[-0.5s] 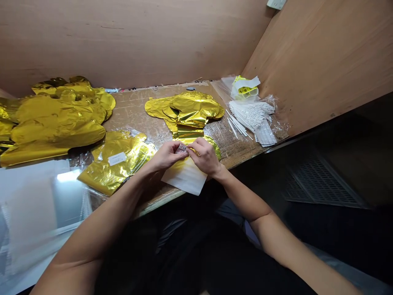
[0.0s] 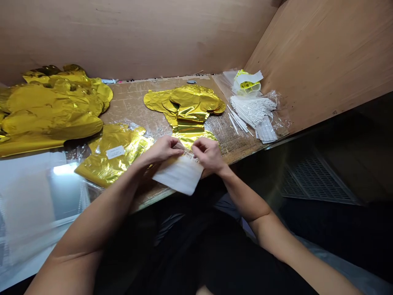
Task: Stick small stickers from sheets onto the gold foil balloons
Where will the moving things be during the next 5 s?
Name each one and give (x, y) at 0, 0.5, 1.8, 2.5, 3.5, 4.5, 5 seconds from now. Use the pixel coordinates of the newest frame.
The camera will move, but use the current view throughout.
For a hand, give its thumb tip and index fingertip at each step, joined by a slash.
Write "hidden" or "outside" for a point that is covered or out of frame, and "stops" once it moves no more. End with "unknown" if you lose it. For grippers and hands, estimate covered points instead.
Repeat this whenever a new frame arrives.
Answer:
white sticker sheet: (179, 173) (163, 184) (175, 175) (183, 166) (165, 188) (181, 162) (181, 163)
gold foil balloon: (190, 138) (190, 142) (189, 101) (189, 101) (189, 101) hidden hidden
gold foil balloon: hidden hidden (192, 138) (192, 138) (193, 125) (189, 104) (189, 104)
left hand: (183, 153)/(182, 154) (174, 164)/(169, 164) (182, 153)/(175, 152) (189, 144)/(183, 151) (182, 162)/(175, 162) (185, 141)/(178, 146) (186, 142)/(179, 148)
right hand: (192, 147)/(194, 150) (195, 157)/(203, 156) (195, 149)/(190, 151) (196, 154)/(191, 153) (203, 124)/(209, 129) (196, 152)/(192, 146) (197, 149)/(194, 149)

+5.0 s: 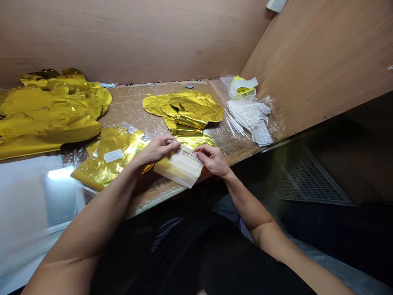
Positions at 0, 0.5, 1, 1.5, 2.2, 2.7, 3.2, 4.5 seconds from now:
white sticker sheet: (180, 166) (178, 168) (178, 168) (166, 179) (167, 182) (161, 200) (185, 161) (197, 200)
gold foil balloon: (192, 142) (192, 142) (192, 142) (192, 142) (189, 145) (187, 143) (201, 106) (206, 113)
left hand: (184, 145)/(178, 151) (183, 144)/(170, 150) (183, 144)/(170, 151) (181, 155)/(179, 158) (177, 162)/(178, 166) (186, 172)/(180, 177) (181, 143)/(175, 151) (200, 176)/(194, 185)
right hand: (196, 153)/(193, 152) (197, 160)/(190, 156) (197, 161)/(190, 157) (200, 155)/(201, 157) (195, 160)/(200, 163) (194, 156)/(201, 158) (206, 126)/(206, 125) (210, 182)/(204, 184)

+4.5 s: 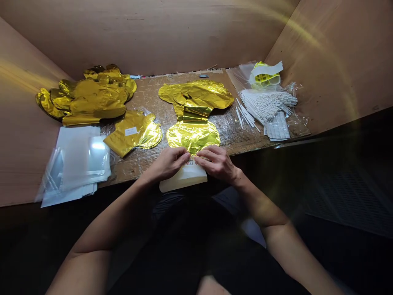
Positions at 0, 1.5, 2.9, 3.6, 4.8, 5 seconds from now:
white sticker sheet: (184, 175) (190, 168) (196, 165) (186, 171) (189, 166) (189, 165)
gold foil balloon: (193, 136) (206, 92) (200, 96) (200, 96) hidden hidden
gold foil balloon: hidden (192, 136) (192, 136) (192, 136) (199, 87) (196, 96)
left hand: (190, 155)/(185, 163) (189, 164)/(190, 165) (192, 156)/(187, 156) (177, 156)/(175, 165) (176, 152)/(176, 160) (176, 152)/(177, 158)
right hand: (198, 162)/(193, 163) (217, 85)/(218, 93) (202, 160)/(204, 161) (189, 156)/(190, 160) (227, 99)/(227, 98) (189, 152)/(187, 154)

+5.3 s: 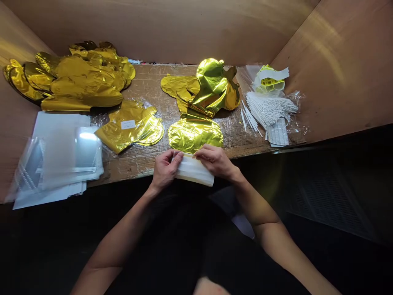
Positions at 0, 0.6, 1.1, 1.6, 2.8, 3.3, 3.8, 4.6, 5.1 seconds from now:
white sticker sheet: (195, 170) (191, 166) (187, 165) (187, 166) (195, 171) stops
gold foil balloon: (195, 135) (195, 135) (195, 135) (195, 135) (195, 134) (209, 85) (200, 133) stops
left hand: (183, 154)/(183, 157) (191, 159)/(191, 151) (186, 162)/(183, 144) (187, 162)/(183, 146) (188, 166)/(191, 150) (181, 161)/(181, 150) (189, 156)/(185, 158) (190, 153)/(188, 156) (189, 151)/(187, 157)
right hand: (199, 156)/(195, 158) (191, 156)/(188, 155) (189, 158)/(187, 162) (189, 160)/(186, 165) (195, 146)/(199, 149) (226, 96)/(227, 98) (198, 160)/(198, 164) (196, 156)/(192, 156) (196, 159)/(191, 158)

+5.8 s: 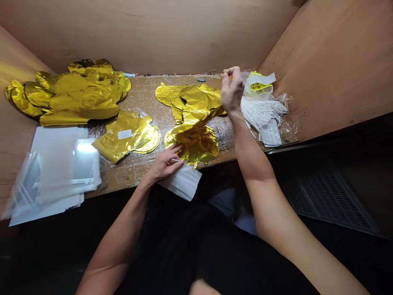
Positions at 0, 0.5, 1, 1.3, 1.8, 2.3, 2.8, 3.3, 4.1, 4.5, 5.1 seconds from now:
white sticker sheet: (182, 181) (197, 112) (180, 160) (167, 196) (173, 191) (187, 173) (184, 173) (184, 180) (188, 180) (191, 174) (187, 173)
gold foil balloon: (203, 111) (196, 101) (196, 101) (196, 101) (196, 101) hidden hidden hidden hidden hidden hidden
gold foil balloon: (195, 147) (195, 147) (189, 143) (188, 142) (189, 141) (202, 100) (198, 101) (198, 101) (198, 101) hidden hidden
gold foil balloon: hidden hidden hidden hidden hidden (192, 143) (192, 143) (192, 143) (191, 141) (210, 101) (201, 101)
left hand: (184, 163)/(182, 166) (194, 96)/(196, 102) unknown
right hand: (217, 78)/(214, 77) (236, 134)/(236, 137) (196, 155)/(198, 158) (191, 158)/(194, 159) (194, 156)/(198, 153) (224, 84)/(222, 87) (192, 160)/(187, 160) (197, 154)/(196, 156) (194, 155)/(198, 159) (215, 105)/(216, 118) (198, 163)/(195, 165)

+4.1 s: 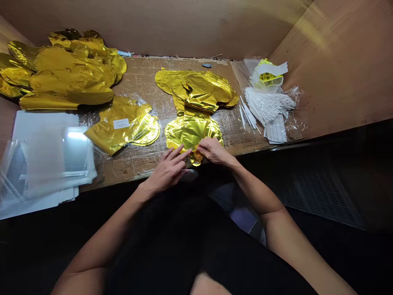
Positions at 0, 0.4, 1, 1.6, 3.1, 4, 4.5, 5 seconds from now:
white sticker sheet: (189, 175) (193, 169) (190, 169) (189, 172) (183, 179) (170, 171) (168, 170) (188, 169)
gold foil balloon: (193, 134) (216, 90) (207, 90) (207, 90) (207, 90) (207, 90) hidden hidden
gold foil balloon: hidden (193, 136) (193, 136) (193, 136) (193, 136) (192, 134) (214, 85) (215, 91)
left hand: (186, 170)/(184, 172) (188, 163)/(187, 165) (182, 155)/(182, 144) (191, 158)/(184, 166) (188, 158)/(180, 168) (184, 169)/(186, 170) (184, 169)/(186, 171) (192, 182)/(196, 188)
right hand: (196, 149)/(200, 153) (222, 96)/(222, 110) (202, 159)/(198, 160) (199, 163)/(195, 162) (195, 170)/(191, 172) (194, 149)/(198, 152) (237, 70)/(232, 84) (200, 177)/(186, 174)

